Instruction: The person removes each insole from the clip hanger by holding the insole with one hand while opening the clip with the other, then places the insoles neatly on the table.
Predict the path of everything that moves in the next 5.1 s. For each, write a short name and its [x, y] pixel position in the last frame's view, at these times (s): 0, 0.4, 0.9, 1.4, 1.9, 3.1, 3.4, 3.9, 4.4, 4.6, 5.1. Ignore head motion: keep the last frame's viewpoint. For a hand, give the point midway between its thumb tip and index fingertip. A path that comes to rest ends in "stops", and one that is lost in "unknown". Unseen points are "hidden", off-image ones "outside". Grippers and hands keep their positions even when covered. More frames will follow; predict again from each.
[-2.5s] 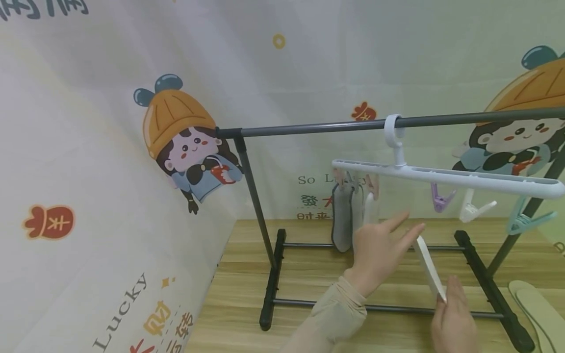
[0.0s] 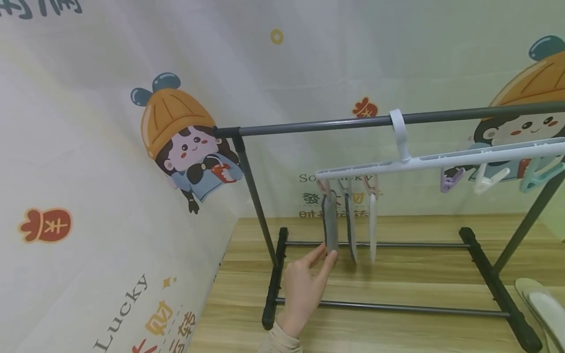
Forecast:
white insole: hidden [537, 304] [552, 318] stops
white insole: [373, 227] [373, 227] [373, 227] [373, 227] [373, 227] [363, 230] [364, 235] [370, 244] [376, 250] stops
left hand: [321, 242] [321, 242] [324, 241] [326, 240] [328, 240] [336, 239] [346, 231] [363, 210] [363, 202] [363, 202] [362, 196]

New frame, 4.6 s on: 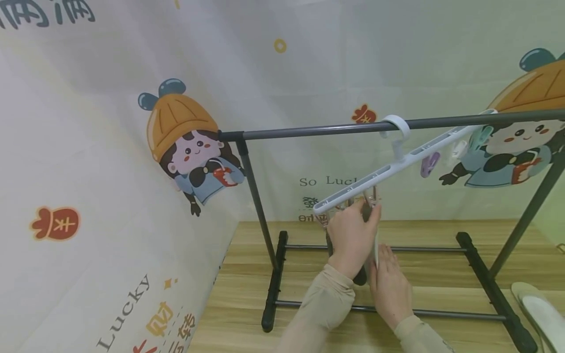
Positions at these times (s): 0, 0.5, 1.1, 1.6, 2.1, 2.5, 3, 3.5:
white insole: [376, 244] [375, 241] [377, 239] [376, 242] [379, 242] [385, 250] [399, 258] [422, 261]
right hand: [363, 248] [364, 249] [366, 251] [365, 252] [371, 254] [382, 263] [399, 270] [422, 274]

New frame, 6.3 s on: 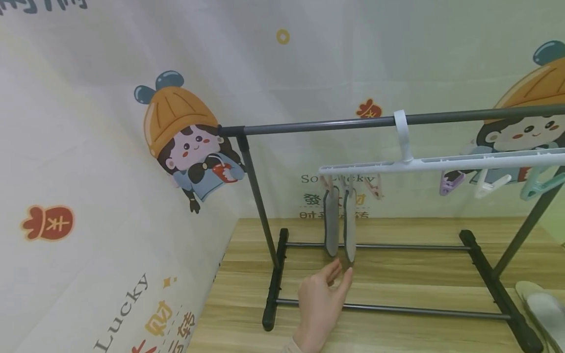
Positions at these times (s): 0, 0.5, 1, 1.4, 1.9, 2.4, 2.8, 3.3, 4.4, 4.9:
gray and black insole: [350, 227] [350, 227] [350, 227] [350, 227] [356, 219] [353, 216] [350, 215] [350, 216] [353, 231] [357, 245]
left hand: [335, 258] [331, 261] [327, 263] [325, 264] [320, 263] [317, 263] [316, 263] [316, 261] [336, 221] [341, 211]

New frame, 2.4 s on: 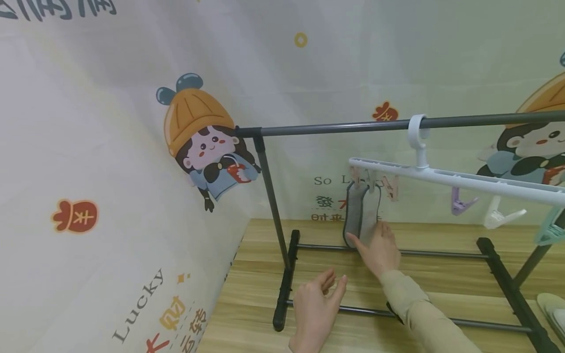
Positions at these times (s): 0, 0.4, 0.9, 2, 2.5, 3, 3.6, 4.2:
gray and black insole: [370, 218] [367, 217] [367, 218] [371, 233] [374, 246] [377, 252] [377, 255] [381, 255]
white clip hanger: [422, 173] [422, 173] [425, 171] [427, 165] stops
left hand: [330, 265] [329, 265] [329, 263] [350, 223] [355, 214] [359, 212] stops
right hand: [353, 223] [352, 223] [357, 226] [359, 244] [360, 250] [360, 255] [360, 256] [364, 261]

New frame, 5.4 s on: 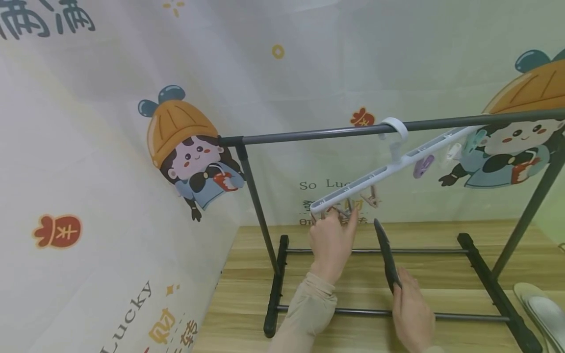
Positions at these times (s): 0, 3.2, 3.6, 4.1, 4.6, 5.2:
gray and black insole: [387, 256] [536, 296] [527, 301] stops
left hand: [339, 215] [314, 278] [309, 279] [308, 279] [306, 280] [301, 281]
right hand: [383, 269] [506, 289] [435, 269] [407, 262] [381, 252] [345, 236]

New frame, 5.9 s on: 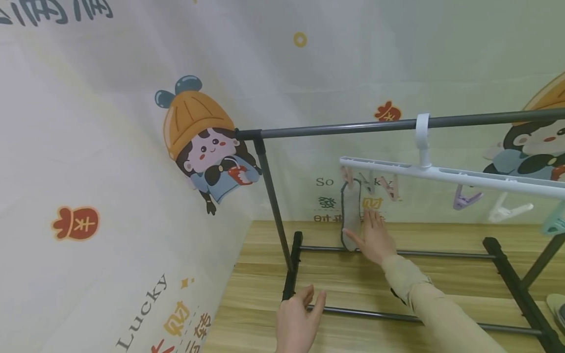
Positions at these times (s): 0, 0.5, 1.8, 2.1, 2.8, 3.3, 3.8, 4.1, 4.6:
gray and black insole: [351, 215] [343, 213] [334, 247] [339, 251] [353, 269] [361, 274] [369, 278] [375, 284] [388, 289]
left hand: [312, 281] [309, 282] [315, 267] [317, 239] [334, 220] stops
right hand: [345, 216] [335, 217] [320, 240] [322, 244] [326, 255] [332, 262] [340, 268] [347, 275] [359, 279]

